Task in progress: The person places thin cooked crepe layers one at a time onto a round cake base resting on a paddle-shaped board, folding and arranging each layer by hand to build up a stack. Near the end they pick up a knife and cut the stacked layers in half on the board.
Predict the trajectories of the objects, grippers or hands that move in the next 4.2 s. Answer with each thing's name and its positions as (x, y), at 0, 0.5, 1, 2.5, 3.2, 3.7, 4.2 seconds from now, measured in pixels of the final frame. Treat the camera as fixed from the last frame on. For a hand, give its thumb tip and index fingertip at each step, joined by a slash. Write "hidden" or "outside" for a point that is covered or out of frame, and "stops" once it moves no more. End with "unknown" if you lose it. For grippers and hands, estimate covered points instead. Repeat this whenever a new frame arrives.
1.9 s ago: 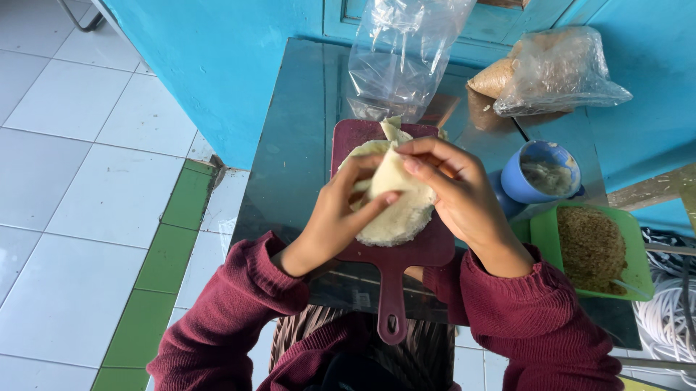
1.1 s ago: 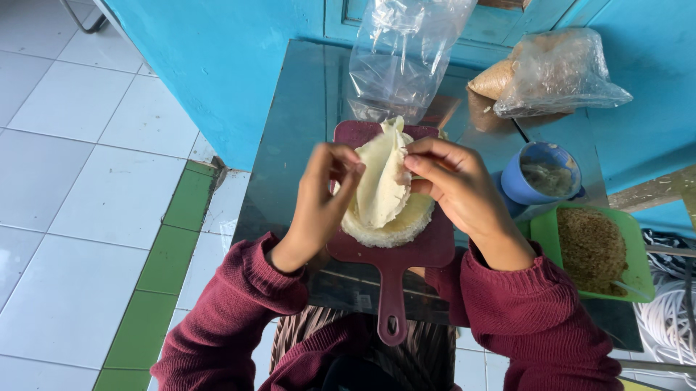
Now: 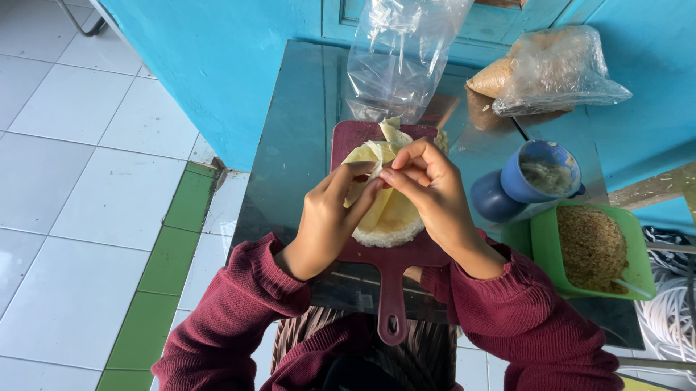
thin round crepe sheet: (376, 182) (375, 184) (376, 181) (382, 183) (410, 201) (379, 169) (385, 152)
left hand: (379, 183)/(369, 167) (355, 170)/(353, 167) (377, 181)/(377, 169) (385, 182)/(380, 147) (393, 208)/(393, 190) (376, 177)/(371, 172) (357, 164)/(371, 159)
right hand: (389, 173)/(397, 165) (389, 173)/(397, 166) (394, 168)/(400, 161) (400, 172)/(396, 151) (427, 160)/(414, 137) (390, 170)/(390, 137) (410, 153)/(408, 130)

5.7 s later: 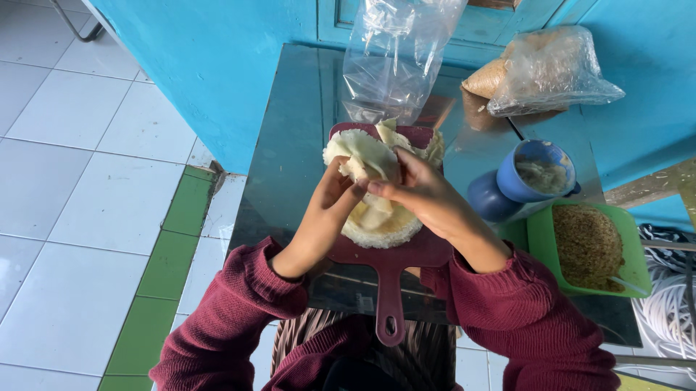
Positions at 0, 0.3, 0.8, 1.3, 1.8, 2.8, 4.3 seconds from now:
thin round crepe sheet: (368, 163) (379, 159) (388, 152) (395, 174) (397, 168) (384, 156) (382, 161)
left hand: (361, 182)/(362, 158) (358, 174)/(360, 170) (350, 167)/(364, 161) (373, 181)/(389, 176) (378, 193)/(378, 183) (348, 168)/(363, 153) (356, 171)/(353, 148)
right hand: (382, 183)/(370, 157) (393, 173)/(385, 144) (410, 159)/(427, 151) (403, 169)/(413, 156) (417, 159)/(425, 149) (393, 167)/(390, 145) (397, 170)/(392, 126)

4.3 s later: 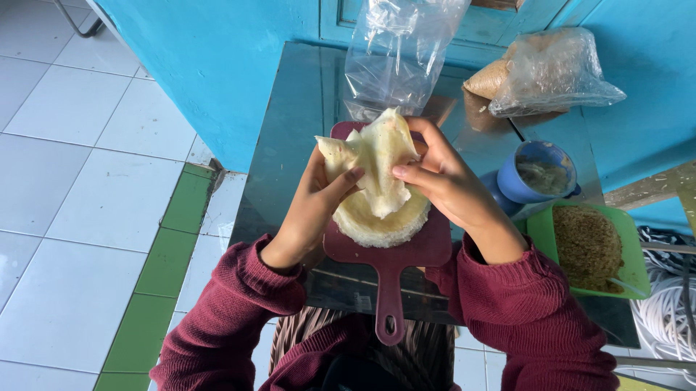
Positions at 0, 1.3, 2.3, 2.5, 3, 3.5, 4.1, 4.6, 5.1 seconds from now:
thin round crepe sheet: (383, 161) (402, 148) (386, 175) (385, 173) (408, 146) (416, 140) (427, 139) (455, 137) (420, 176)
thin round crepe sheet: hidden (350, 163) (348, 168) (347, 168) (329, 157) (319, 154) (309, 157) (294, 157) (296, 168)
left hand: (356, 170)/(353, 147) (335, 179)/(338, 144) (337, 159)/(334, 153) (335, 162)/(341, 154) (303, 148)/(305, 145) (278, 142)/(294, 135) (267, 141)/(280, 135) (259, 140)/(265, 134) (271, 135)/(277, 132)
right hand: (397, 170)/(392, 125) (444, 149)/(428, 113) (403, 146)/(410, 144) (397, 158)/(400, 137) (441, 127)/(440, 105) (461, 115)/(462, 92) (480, 106)/(483, 81) (498, 99)/(498, 77) (446, 121)/(427, 117)

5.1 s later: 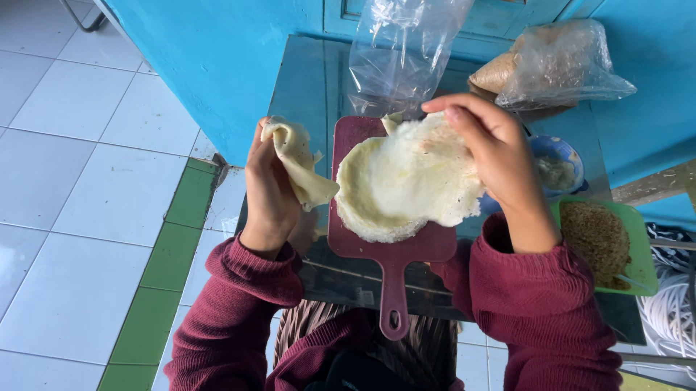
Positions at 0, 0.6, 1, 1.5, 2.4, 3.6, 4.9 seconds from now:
thin round crepe sheet: (424, 172) (387, 171) (385, 176) (385, 176) hidden hidden hidden
thin round crepe sheet: (299, 163) (311, 162) (324, 161) (335, 167) (385, 184) (381, 162) (385, 168)
left hand: (274, 130)/(281, 127) (295, 133)/(298, 129) (318, 147)/(325, 117) (329, 153)/(342, 125) (371, 175)/(398, 140) (358, 153)/(344, 118) (365, 157)/(372, 152)
right hand: (451, 115)/(432, 111) (364, 209)/(361, 189) (403, 185)/(406, 186) (422, 212)/(420, 199) (419, 168)/(406, 154) (408, 163)/(420, 122) (411, 156)/(410, 153)

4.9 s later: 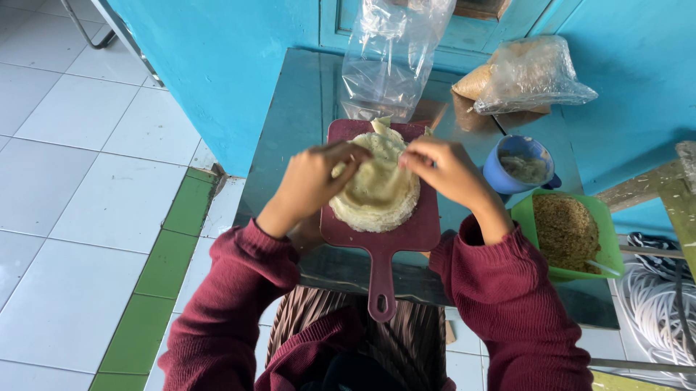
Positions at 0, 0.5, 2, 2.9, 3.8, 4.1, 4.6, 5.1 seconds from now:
torn crepe sheet: (384, 128) (384, 128) (384, 128) (398, 143) (406, 120) (425, 109) (415, 163) (401, 129)
knife with purple handle: hidden hidden hidden (612, 145) (452, 166) (431, 178) stops
left hand: (358, 163)/(364, 159) (371, 148)/(364, 142) (349, 159)/(348, 144) (382, 151)/(401, 123) (405, 114)/(409, 113) (417, 81)/(426, 89) (423, 90)/(433, 105) (363, 137)/(370, 131)
right hand: (402, 164)/(401, 162) (400, 154)/(404, 147) (558, 186)/(557, 176) (642, 166)/(649, 156) (449, 247)/(464, 217) (434, 239)/(444, 221) (436, 128)/(421, 112) (442, 121)/(432, 127)

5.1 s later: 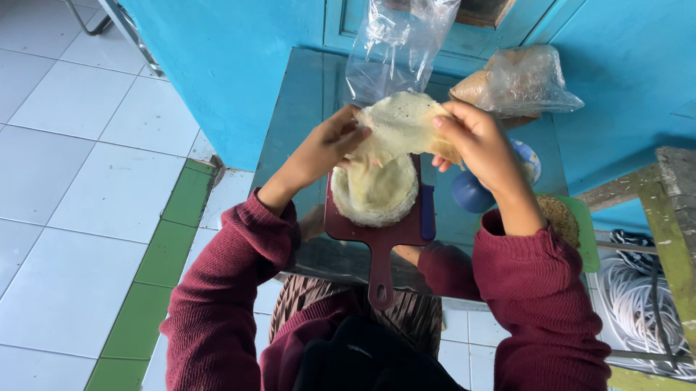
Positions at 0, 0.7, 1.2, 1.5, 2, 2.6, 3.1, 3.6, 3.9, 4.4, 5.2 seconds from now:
torn crepe sheet: (400, 128) (373, 158) (363, 167) (371, 166) (373, 179) (368, 178) (365, 182) (381, 176) stops
knife with purple handle: (427, 193) (427, 193) (427, 193) (427, 193) (427, 181) (420, 184) (423, 189) (440, 164) (450, 155) (391, 166) (396, 179)
left hand: (363, 134)/(370, 128) (357, 175)/(338, 129) (328, 177)/(345, 162) (348, 182)/(357, 165) (345, 162)/(341, 152) (353, 167)/(343, 174) (351, 183)/(357, 178) (366, 181)/(369, 164) (349, 182)/(329, 144) (382, 232)/(373, 194) (363, 227)/(351, 192)
right hand: (439, 121)/(430, 126) (402, 162)/(399, 148) (370, 187)/(375, 178) (365, 202)/(369, 195) (426, 207)/(436, 190) (426, 228)/(439, 194) (420, 217)/(418, 188) (436, 194)/(436, 164) (456, 205)/(460, 172) (422, 249)/(409, 214) (392, 277)/(402, 225)

